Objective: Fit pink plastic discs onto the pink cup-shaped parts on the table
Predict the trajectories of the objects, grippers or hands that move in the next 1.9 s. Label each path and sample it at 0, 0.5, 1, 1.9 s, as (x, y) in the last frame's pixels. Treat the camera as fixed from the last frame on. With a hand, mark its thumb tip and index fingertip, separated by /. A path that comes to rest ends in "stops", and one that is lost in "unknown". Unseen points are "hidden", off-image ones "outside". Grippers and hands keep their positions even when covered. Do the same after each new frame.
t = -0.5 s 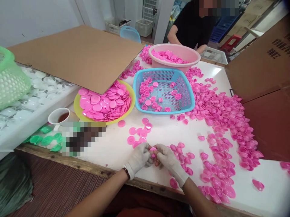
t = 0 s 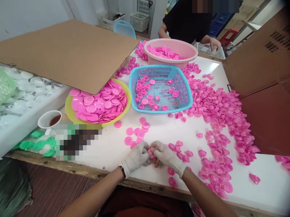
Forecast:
pink cup-shaped part with fitted disc: (152, 153) (166, 129) hidden hidden
pink cup-shaped part: hidden hidden (150, 124) (152, 151)
left hand: (154, 151)/(149, 150) (150, 153)/(152, 149) (152, 161)/(156, 149) (152, 151)/(150, 149)
right hand: (152, 151)/(151, 150) (170, 134)/(169, 128) (149, 128)/(148, 123) (152, 150)/(151, 149)

